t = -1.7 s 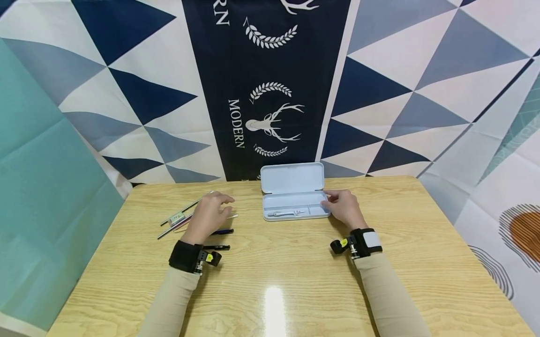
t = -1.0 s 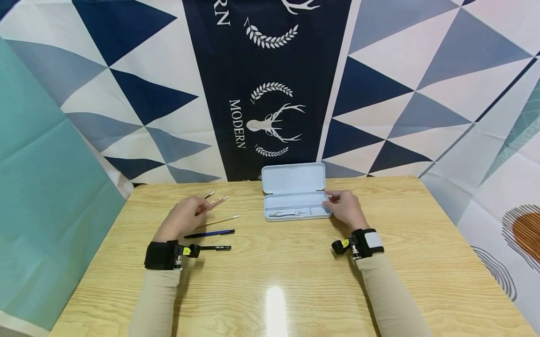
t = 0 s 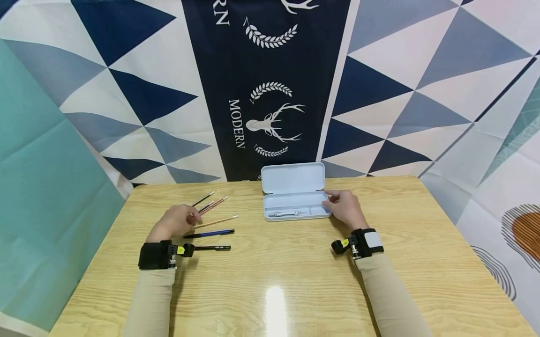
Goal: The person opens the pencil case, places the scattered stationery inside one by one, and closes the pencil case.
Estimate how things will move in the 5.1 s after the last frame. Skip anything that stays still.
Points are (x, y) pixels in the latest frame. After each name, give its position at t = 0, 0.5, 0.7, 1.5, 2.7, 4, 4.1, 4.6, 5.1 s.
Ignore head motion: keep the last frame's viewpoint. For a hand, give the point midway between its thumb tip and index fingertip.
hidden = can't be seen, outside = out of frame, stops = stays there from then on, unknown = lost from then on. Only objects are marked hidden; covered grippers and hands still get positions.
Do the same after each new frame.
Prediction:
light wooden pencil: (214, 222) (213, 222) (213, 222) (213, 220) (213, 196) (223, 199) (225, 198) (230, 189) (238, 190)
left hand: (205, 227) (204, 227) (204, 226) (204, 226) (205, 207) (211, 206) (211, 205) (216, 196) (227, 197)

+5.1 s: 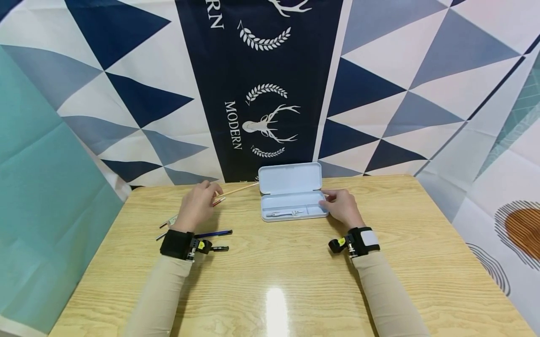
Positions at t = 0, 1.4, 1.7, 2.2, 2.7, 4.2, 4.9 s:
light wooden pencil: (233, 191) (262, 197) (271, 198) (283, 199) (290, 198) (293, 204) (293, 205)
left hand: (224, 198) (257, 201) (265, 202) (278, 202) (285, 199) (291, 205) (291, 207)

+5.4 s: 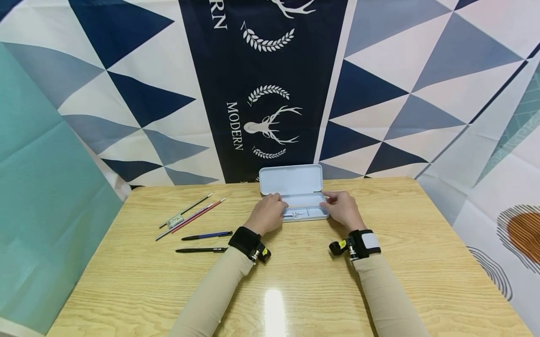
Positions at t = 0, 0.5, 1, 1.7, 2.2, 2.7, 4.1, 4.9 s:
left hand: (292, 210) (292, 210) (293, 210) (296, 199) (287, 198) (275, 195) (241, 199) (217, 204)

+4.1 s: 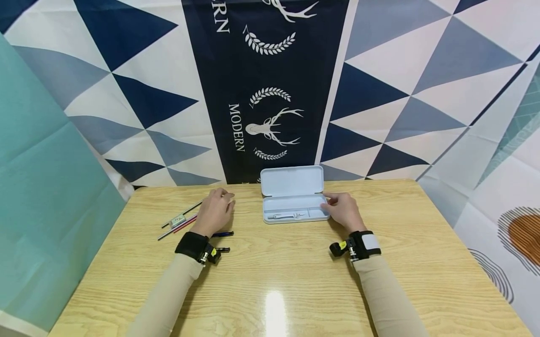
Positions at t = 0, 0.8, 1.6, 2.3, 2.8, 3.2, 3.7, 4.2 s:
left hand: (242, 200) (218, 204) (192, 203) (196, 213) stops

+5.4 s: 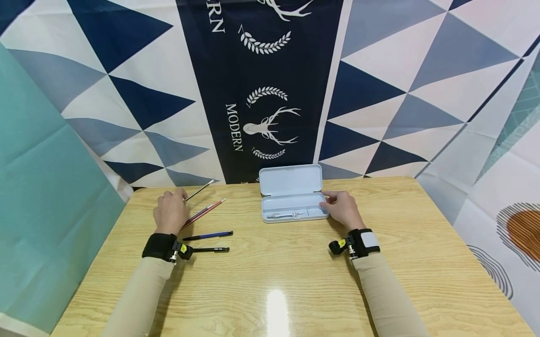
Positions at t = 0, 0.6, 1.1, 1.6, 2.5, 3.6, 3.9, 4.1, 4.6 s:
dark green pencil: (192, 197) (198, 198) (205, 199) (211, 198) (230, 198) (253, 199) (258, 199) (262, 199) (274, 199)
left hand: (194, 202) (202, 199) (207, 201) (213, 201) (231, 201) (256, 199) (261, 199) (264, 199) (274, 200)

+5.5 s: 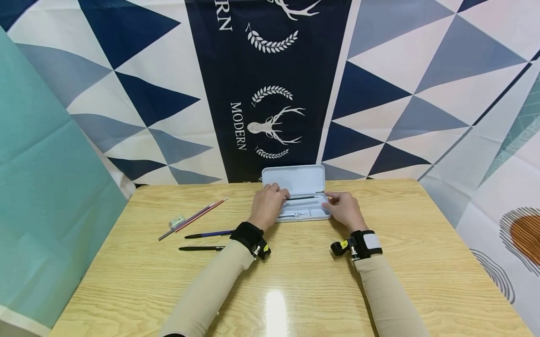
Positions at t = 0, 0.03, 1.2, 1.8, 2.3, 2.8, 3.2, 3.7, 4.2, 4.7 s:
left hand: (295, 198) (296, 198) (299, 202) (298, 204) (298, 200) (290, 197) (283, 192) (270, 193) (255, 194) (241, 197)

